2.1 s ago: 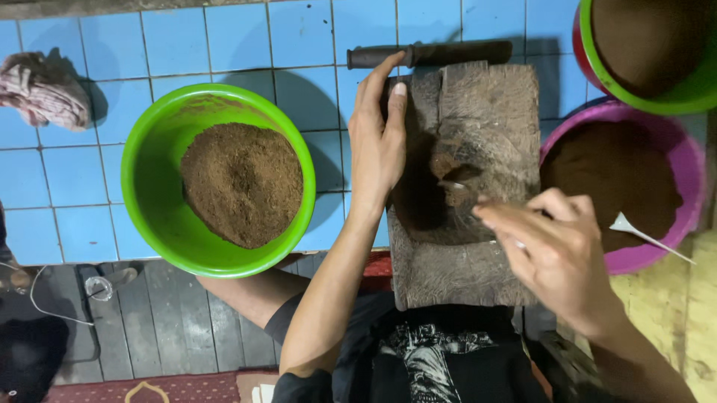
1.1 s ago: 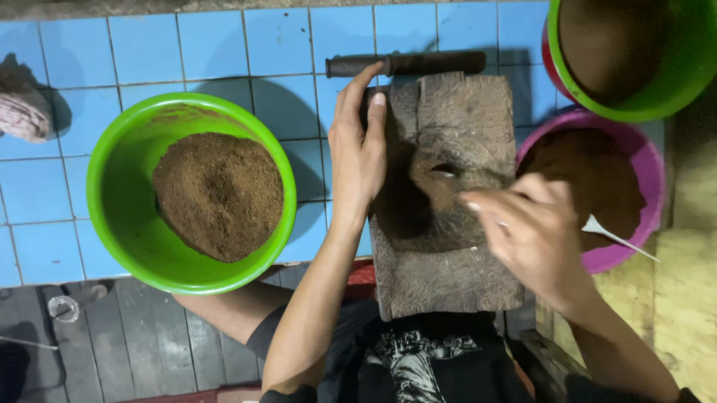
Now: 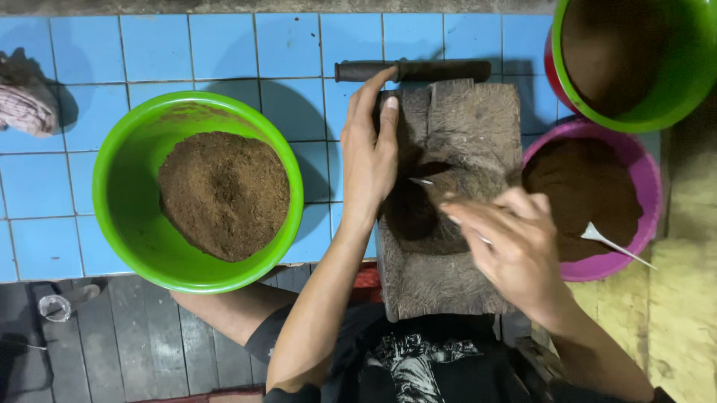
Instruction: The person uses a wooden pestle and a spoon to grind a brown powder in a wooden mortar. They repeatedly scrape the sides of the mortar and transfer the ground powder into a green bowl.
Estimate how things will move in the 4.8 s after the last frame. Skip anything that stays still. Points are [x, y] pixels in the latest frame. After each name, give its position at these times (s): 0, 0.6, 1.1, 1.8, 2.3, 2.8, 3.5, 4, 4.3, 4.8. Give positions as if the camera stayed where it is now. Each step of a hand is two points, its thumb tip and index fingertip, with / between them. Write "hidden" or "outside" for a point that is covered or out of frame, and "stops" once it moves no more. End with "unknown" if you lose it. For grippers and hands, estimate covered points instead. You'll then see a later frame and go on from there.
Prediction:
metal spoon: [447, 198] [456, 196] [457, 192] [458, 204] [460, 201] [467, 197] [477, 211] [451, 214] [446, 211] [447, 203]
right hand: [458, 220]/[452, 205] [469, 212]/[460, 200] [468, 211]/[456, 196] [475, 216]/[456, 209] [477, 225]/[459, 213] [479, 205]/[463, 197] [486, 221]/[486, 208] [453, 226]/[446, 213] [457, 217]/[443, 208] [457, 226]/[445, 200]

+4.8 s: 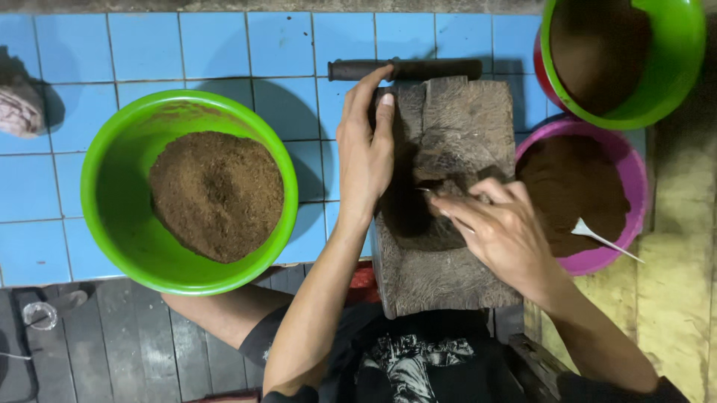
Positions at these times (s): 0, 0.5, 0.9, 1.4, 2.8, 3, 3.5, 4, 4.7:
metal spoon: [440, 201] [431, 213] [437, 215] [458, 214] [444, 195] [440, 182] [456, 204] [463, 198] [443, 197]
right hand: [450, 224]/[438, 198] [436, 224]/[427, 211] [450, 222]/[441, 209] [468, 220]/[459, 204] [454, 211]/[442, 193] [447, 197]/[437, 180] [468, 217]/[454, 210] [473, 212]/[460, 204] [450, 206]/[438, 199]

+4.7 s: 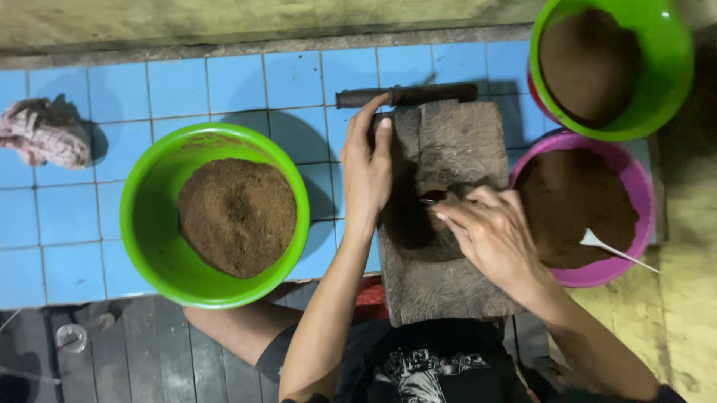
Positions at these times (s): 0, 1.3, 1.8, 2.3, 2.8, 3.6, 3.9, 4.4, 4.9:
metal spoon: [443, 208] [460, 200] [467, 228] [442, 214] [463, 213] [494, 209] [473, 190] [457, 185] [450, 184]
right hand: [450, 217]/[438, 211] [470, 208]/[459, 202] [472, 232]/[469, 230] [432, 225]/[436, 228] [465, 235]/[460, 227] [495, 216]/[487, 206] [474, 204]/[464, 194] [453, 195]/[435, 181] [470, 197]/[439, 179]

